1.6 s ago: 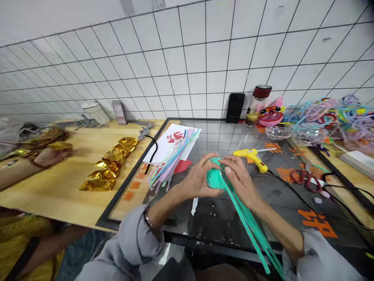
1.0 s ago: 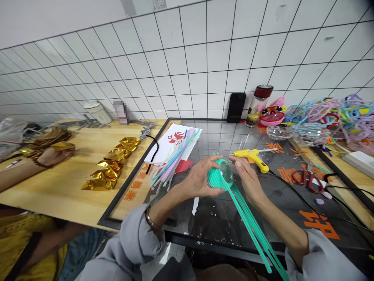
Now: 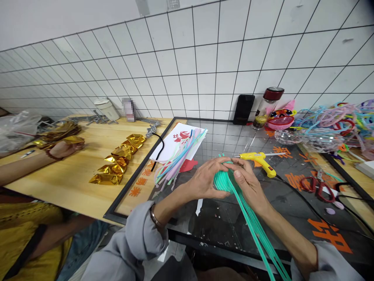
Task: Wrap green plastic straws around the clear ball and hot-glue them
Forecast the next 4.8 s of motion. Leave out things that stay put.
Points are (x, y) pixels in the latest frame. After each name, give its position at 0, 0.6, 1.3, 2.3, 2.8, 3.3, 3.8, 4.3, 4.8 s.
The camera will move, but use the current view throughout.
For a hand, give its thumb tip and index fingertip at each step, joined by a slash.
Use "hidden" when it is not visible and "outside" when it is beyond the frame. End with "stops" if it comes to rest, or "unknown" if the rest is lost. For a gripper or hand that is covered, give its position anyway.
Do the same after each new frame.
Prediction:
right hand: (234, 173)/(223, 166) (244, 165)/(233, 163) (237, 168)/(228, 163) (242, 166)/(232, 161) (233, 175)/(222, 166) (245, 165)/(232, 161) (243, 164)/(230, 163) (241, 165)/(229, 164) (233, 173)/(224, 163)

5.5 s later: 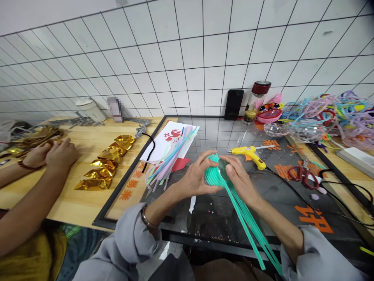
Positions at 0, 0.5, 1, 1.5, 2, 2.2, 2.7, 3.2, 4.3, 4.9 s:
left hand: (222, 190)/(219, 167) (222, 190)/(220, 168) (221, 189)/(219, 167) (219, 189)/(216, 165) (220, 191)/(220, 168) (220, 191)/(220, 168) (221, 192)/(221, 168) (219, 189)/(217, 166) (222, 193)/(216, 161) (219, 182)/(213, 160)
right hand: (227, 166)/(218, 158) (230, 165)/(221, 156) (231, 163)/(222, 160) (231, 162)/(221, 162) (229, 166)/(220, 161) (227, 167)/(218, 161) (226, 168)/(215, 162) (225, 172)/(220, 156) (222, 179)/(220, 158) (221, 181)/(218, 159)

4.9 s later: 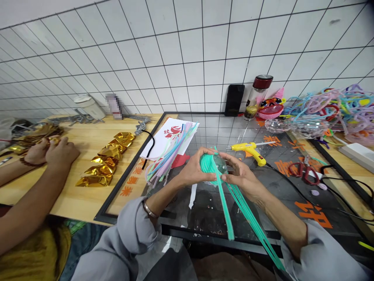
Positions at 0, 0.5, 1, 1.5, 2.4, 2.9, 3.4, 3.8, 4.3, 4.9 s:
left hand: (219, 179)/(213, 156) (217, 181)/(213, 158) (217, 184)/(215, 159) stops
right hand: (220, 177)/(218, 156) (222, 174)/(218, 156) (219, 174)/(215, 157) (217, 174)/(217, 157) (219, 183)/(208, 174) (224, 176)/(213, 173) (223, 176)/(210, 173) (222, 176)/(210, 173) (221, 177)/(212, 173) (225, 165)/(218, 158)

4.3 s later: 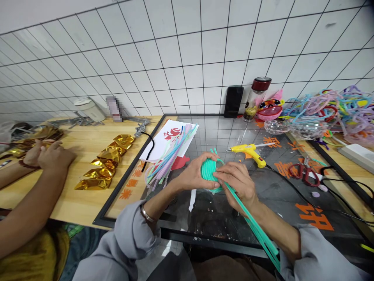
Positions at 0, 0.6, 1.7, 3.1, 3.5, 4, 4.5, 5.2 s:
left hand: (219, 189)/(217, 163) (219, 189)/(216, 159) (220, 190)/(219, 158) (221, 189)/(220, 163) (219, 191)/(222, 164) (217, 189)/(218, 162) (216, 182)/(218, 161) (217, 169)/(221, 157)
right hand: (221, 179)/(212, 175) (225, 167)/(218, 160) (222, 171)/(213, 163) (235, 161)/(233, 170) (225, 166)/(217, 163) (225, 167)/(217, 163) (211, 188)/(217, 161) (212, 184)/(219, 161)

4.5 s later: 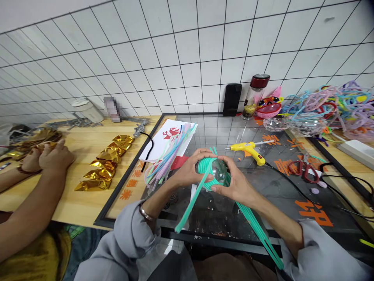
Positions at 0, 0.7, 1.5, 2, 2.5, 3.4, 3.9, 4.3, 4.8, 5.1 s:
left hand: (215, 180)/(217, 159) (217, 168)/(220, 156) (219, 178)/(217, 155) (218, 184)/(219, 160) stops
right hand: (211, 187)/(217, 159) (212, 182)/(219, 159) (211, 182)/(218, 159) (208, 187)/(218, 160) (210, 187)/(216, 157) (220, 175)/(212, 172) (217, 177)/(211, 171) (218, 180)/(211, 171) (224, 169)/(223, 154) (223, 167)/(224, 152)

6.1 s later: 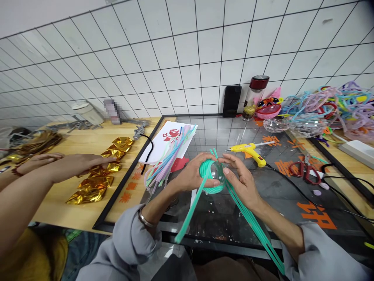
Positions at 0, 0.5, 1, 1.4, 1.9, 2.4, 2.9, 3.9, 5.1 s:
left hand: (219, 185)/(217, 163) (219, 184)/(217, 161) (218, 195)/(217, 158) (216, 198)/(219, 160) (216, 187)/(216, 160) (215, 187)/(216, 162) (214, 184)/(214, 159) (216, 188)/(217, 160) (220, 193)/(223, 164)
right hand: (223, 169)/(222, 156) (217, 184)/(215, 157) (213, 187)/(219, 152) (212, 187)/(221, 151) (212, 186)/(219, 153) (246, 151)/(257, 149) (248, 150)/(256, 147) (248, 153)/(255, 150) (232, 179)/(220, 177)

